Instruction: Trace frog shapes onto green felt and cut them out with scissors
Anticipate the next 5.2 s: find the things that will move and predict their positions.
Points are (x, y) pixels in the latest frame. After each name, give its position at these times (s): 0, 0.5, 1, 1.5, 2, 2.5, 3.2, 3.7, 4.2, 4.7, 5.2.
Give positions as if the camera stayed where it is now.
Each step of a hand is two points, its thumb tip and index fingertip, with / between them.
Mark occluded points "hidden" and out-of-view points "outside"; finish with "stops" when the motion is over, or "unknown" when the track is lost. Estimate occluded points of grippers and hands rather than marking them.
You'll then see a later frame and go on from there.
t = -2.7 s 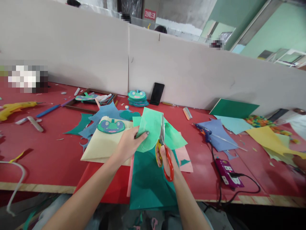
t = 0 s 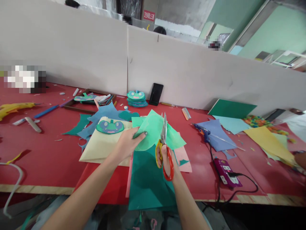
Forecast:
light green felt piece: (150, 130) (146, 128) (145, 128) (145, 127) (137, 125) (139, 127) (138, 125) (138, 124) (137, 123) (138, 123) (140, 124)
red and yellow handled scissors: (164, 146) (163, 146) (163, 146) (163, 146) (158, 148) (160, 147) (162, 147) stops
left hand: (147, 133)/(145, 137) (141, 129)/(141, 130) (131, 120)/(138, 124) (157, 145)/(156, 137) (145, 130)/(147, 142) (148, 133)/(150, 145) (147, 131)/(148, 145) (146, 130)/(145, 144) (144, 129)/(145, 141) (143, 130)/(142, 141) (145, 132)/(142, 141)
right hand: (162, 144)/(159, 152) (160, 145)/(158, 152) (161, 144)/(158, 152) (160, 144)/(157, 154) (155, 147)/(151, 151) (159, 145)/(153, 152) (160, 146)/(155, 153) (159, 147)/(158, 155) (158, 147)/(160, 155) (160, 147)/(157, 153) (161, 146)/(157, 152)

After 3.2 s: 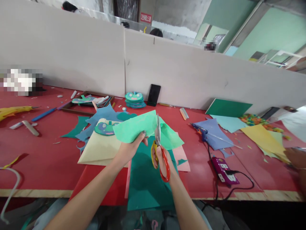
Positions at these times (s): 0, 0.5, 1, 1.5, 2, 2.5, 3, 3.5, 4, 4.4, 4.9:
light green felt piece: (136, 127) (136, 125) (135, 124) (136, 124) (138, 125) (139, 125) (138, 124) (137, 121) (136, 119) (132, 119) (136, 120)
left hand: (144, 132)/(146, 145) (144, 131)/(143, 144) (142, 130)/(143, 142) (141, 131)/(140, 141) (142, 133)/(140, 142) (143, 134)/(140, 143) (142, 132)/(140, 142) (141, 130)/(140, 138) (139, 127)/(139, 135) (141, 128)/(141, 132) (143, 131)/(143, 135)
right hand: (158, 146)/(153, 153) (157, 147)/(156, 155) (156, 148)/(158, 156) (158, 147)/(155, 153) (158, 146)/(155, 152) (159, 146)/(157, 152) (159, 146)/(158, 154) (159, 147)/(158, 154) (157, 147)/(157, 155) (152, 149)/(153, 155) (155, 148)/(153, 154)

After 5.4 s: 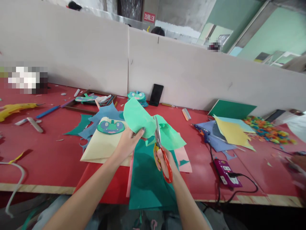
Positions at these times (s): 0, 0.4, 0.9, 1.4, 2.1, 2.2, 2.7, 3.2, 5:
light green felt piece: (138, 118) (136, 115) (141, 118) (141, 118) (141, 117) (140, 117) (139, 117) (143, 118) (145, 116)
left hand: (145, 129)/(145, 133) (141, 126)/(141, 132) (144, 130)/(144, 135) (145, 130)/(144, 136) (142, 128)/(143, 132) (142, 128)/(142, 131) (142, 127)/(142, 131) (146, 131)/(146, 137) (142, 128)/(138, 133)
right hand: (157, 149)/(157, 155) (155, 150)/(155, 156) (156, 150)/(155, 154) (157, 148)/(155, 155) (157, 150)/(156, 157) (157, 151)/(156, 157) (153, 151)/(155, 158) (156, 152)/(153, 156) (153, 154)/(153, 158)

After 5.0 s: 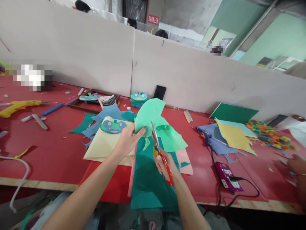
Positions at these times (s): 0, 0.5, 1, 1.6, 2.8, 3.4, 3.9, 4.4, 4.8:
light green felt piece: (149, 117) (152, 119) (151, 119) (153, 121) (149, 123) (150, 127) stops
left hand: (145, 128)/(142, 133) (147, 131)/(144, 136) (146, 130)/(143, 136) (145, 129)/(141, 134) (149, 132)/(152, 135) (154, 136)/(155, 136) stops
right hand: (156, 155)/(155, 159) (157, 155)/(154, 158) (157, 156)/(155, 159) (156, 157)/(156, 160) (161, 154)/(157, 157) (164, 154)/(154, 154) (162, 152)/(153, 152) (159, 152)/(153, 154) (160, 152)/(160, 158)

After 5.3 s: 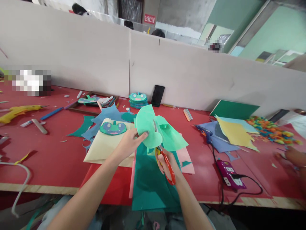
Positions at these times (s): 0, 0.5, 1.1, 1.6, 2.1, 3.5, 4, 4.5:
light green felt piece: (148, 127) (150, 128) (150, 130) (150, 129) (149, 129) (151, 134) (154, 134) (155, 135)

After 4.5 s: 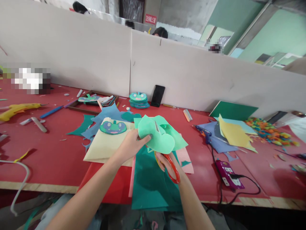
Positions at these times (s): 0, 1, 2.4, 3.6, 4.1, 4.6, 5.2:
light green felt piece: (155, 135) (156, 134) (153, 134) (153, 138) (153, 138) (150, 138) (147, 135)
left hand: (151, 135)/(150, 138) (153, 136)/(154, 136) (149, 131)/(149, 135) (150, 135)/(147, 140) (150, 135)/(148, 140) (149, 133)/(148, 136) (145, 129)/(143, 135)

